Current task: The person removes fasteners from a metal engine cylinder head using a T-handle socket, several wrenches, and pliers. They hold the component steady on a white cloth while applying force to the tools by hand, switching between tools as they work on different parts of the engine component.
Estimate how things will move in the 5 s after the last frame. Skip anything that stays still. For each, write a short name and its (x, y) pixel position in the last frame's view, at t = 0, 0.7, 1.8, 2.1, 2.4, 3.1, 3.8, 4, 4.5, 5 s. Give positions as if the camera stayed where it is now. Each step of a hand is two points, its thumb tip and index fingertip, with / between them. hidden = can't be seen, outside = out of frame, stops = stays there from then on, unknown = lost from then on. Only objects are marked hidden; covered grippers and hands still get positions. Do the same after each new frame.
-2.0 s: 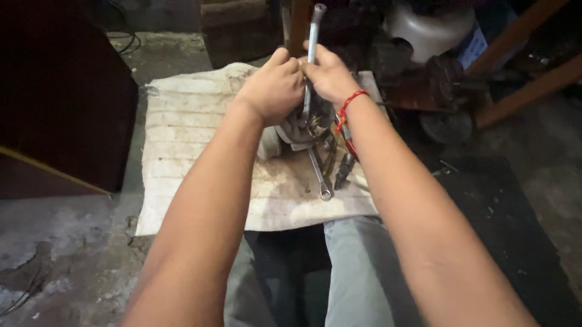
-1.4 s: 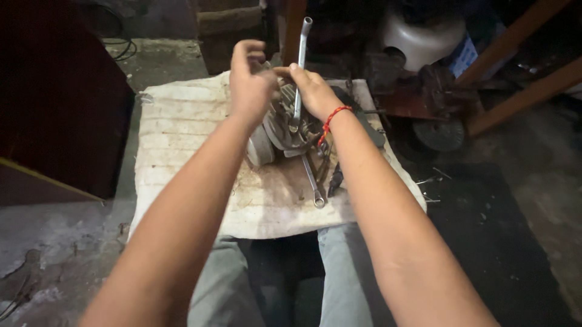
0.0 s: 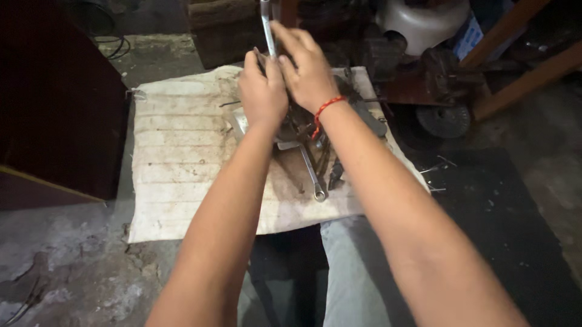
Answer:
long silver ring wrench: (274, 56) (273, 55) (275, 57) (304, 54) (354, 91) (343, 121) (340, 129) (341, 127) (343, 115) (294, 57)
left hand: (273, 55)/(267, 61) (270, 54)/(267, 61) (265, 53)/(268, 61) (263, 49)/(267, 62) (263, 47)/(267, 60) (261, 46)/(267, 57) (287, 60)/(265, 63) (283, 59)/(266, 62) (276, 55)/(263, 57) (273, 46)/(269, 58)
right hand: (282, 60)/(275, 27) (273, 68)/(261, 55) (271, 38)/(266, 48) (308, 20)/(299, 25) (363, 77)/(369, 77) (356, 117)/(373, 119) (354, 124)/(370, 131) (355, 124)/(371, 128) (353, 105)/(369, 102) (292, 42)/(292, 42)

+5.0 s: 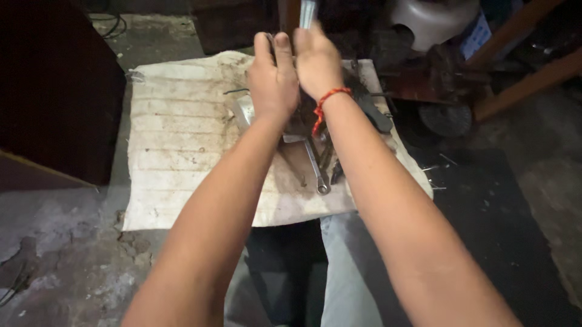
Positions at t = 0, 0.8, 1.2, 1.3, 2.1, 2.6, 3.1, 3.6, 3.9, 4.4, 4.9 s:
long silver ring wrench: (301, 47) (282, 49) (286, 50) (286, 50) (281, 50) (281, 45) (283, 49) (283, 50) (280, 50) (300, 47) (347, 74)
right hand: (300, 31)/(300, 32) (282, 37)/(280, 51) (285, 31)/(277, 48) (286, 37)/(281, 50) (280, 45)/(283, 57) (281, 40)/(282, 53) (278, 47)/(281, 54) (280, 51)/(286, 55) (277, 43)/(282, 53) (298, 35)/(296, 42) (333, 71)/(341, 70)

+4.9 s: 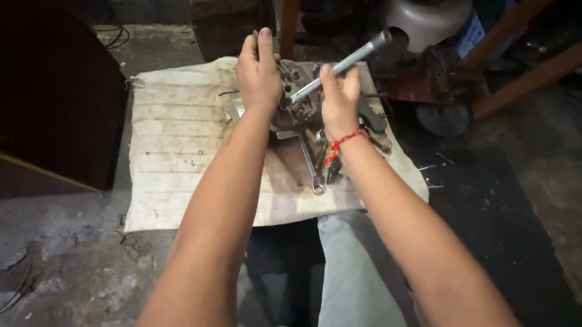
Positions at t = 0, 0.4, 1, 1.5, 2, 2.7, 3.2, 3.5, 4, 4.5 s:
long silver ring wrench: (336, 70) (342, 108) (341, 117) (341, 102) (305, 45) (274, 41) (277, 46) (272, 48) (341, 80) (344, 112)
left hand: (265, 30)/(269, 44) (265, 29)/(270, 46) (265, 31)/(271, 47) (273, 46)/(267, 49) (276, 40)/(272, 51) (271, 35)/(271, 54) stops
right hand: (323, 67)/(331, 66) (336, 98)/(343, 104) (335, 106)/(343, 113) (331, 94)/(339, 96) (297, 44)/(314, 28) (272, 48)/(267, 46) (277, 43)/(268, 55) (272, 42)/(271, 63) (329, 66)/(336, 69) (328, 102)/(338, 104)

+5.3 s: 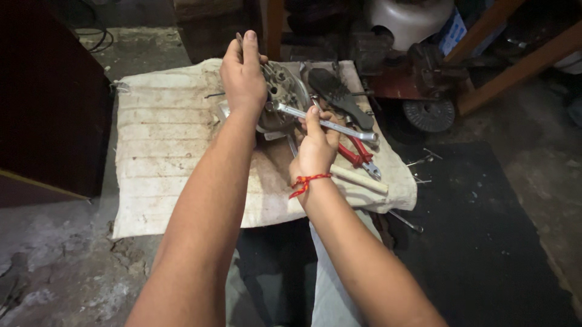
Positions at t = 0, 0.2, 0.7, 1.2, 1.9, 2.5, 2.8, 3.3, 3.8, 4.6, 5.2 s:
long silver ring wrench: (321, 122) (325, 118) (326, 95) (298, 50) (269, 49) (267, 51) (269, 48) (274, 39) (340, 97) (327, 117) (322, 120)
left hand: (250, 33)/(258, 52) (252, 34)/(258, 51) (267, 51)/(252, 56) (272, 41)/(255, 59) (255, 36)/(255, 56) (253, 35)/(257, 51) (253, 34)/(257, 54) (251, 34)/(261, 48) stops
right hand: (315, 107)/(319, 116) (315, 105)/(318, 111) (311, 84)/(326, 80) (283, 47)/(281, 36) (269, 31)/(252, 40) (261, 35)/(259, 50) (263, 31)/(258, 42) (271, 33)/(263, 41) (331, 89)/(338, 88) (319, 105)/(335, 110) (321, 108)/(333, 115)

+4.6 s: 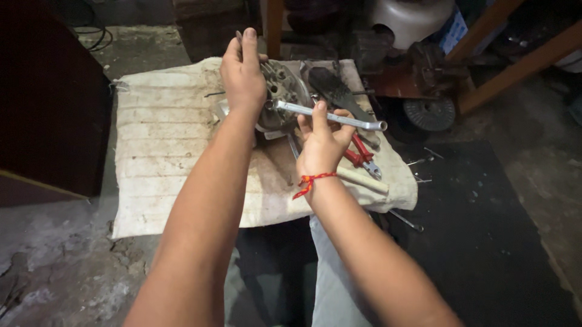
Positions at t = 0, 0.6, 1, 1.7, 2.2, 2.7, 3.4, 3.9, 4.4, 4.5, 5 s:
long silver ring wrench: (327, 116) (323, 119) (324, 119) (309, 54) (256, 44) (261, 45) stops
left hand: (250, 31)/(259, 47) (248, 30)/(258, 47) (254, 31)/(258, 51) (264, 43)/(259, 55) (253, 33)/(242, 42) (254, 33)/(248, 43) (249, 33)/(251, 48) stops
right hand: (320, 105)/(335, 110) (322, 108)/(334, 115) (323, 108)/(335, 114) (298, 55)/(303, 46) (256, 43)/(249, 39) (259, 39)/(257, 55) (261, 45)/(259, 57) (262, 50)/(258, 57) stops

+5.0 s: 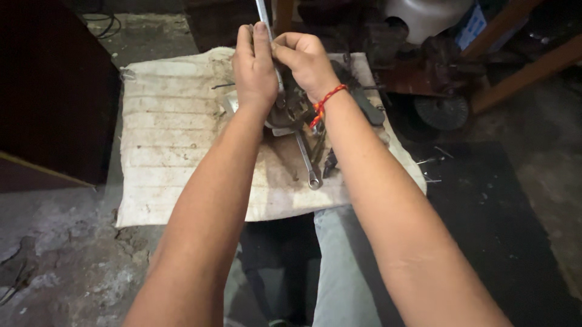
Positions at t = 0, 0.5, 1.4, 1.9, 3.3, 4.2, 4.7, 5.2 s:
long silver ring wrench: (270, 44) (278, 40) (344, 94) (338, 118) (334, 136) (270, 42) stops
left hand: (258, 24)/(261, 42) (259, 26)/(262, 44) (266, 26)/(267, 40) (268, 26)/(267, 44) (268, 29)/(270, 43) (263, 27)/(268, 43) (266, 28)/(261, 47) (268, 27)/(267, 46)
right hand: (271, 46)/(267, 54) (281, 33)/(274, 44) (319, 87)/(331, 87) (323, 102)/(330, 108) (321, 112)/(324, 120) (276, 64)/(264, 50) (269, 55)/(261, 42) (278, 54)/(274, 57)

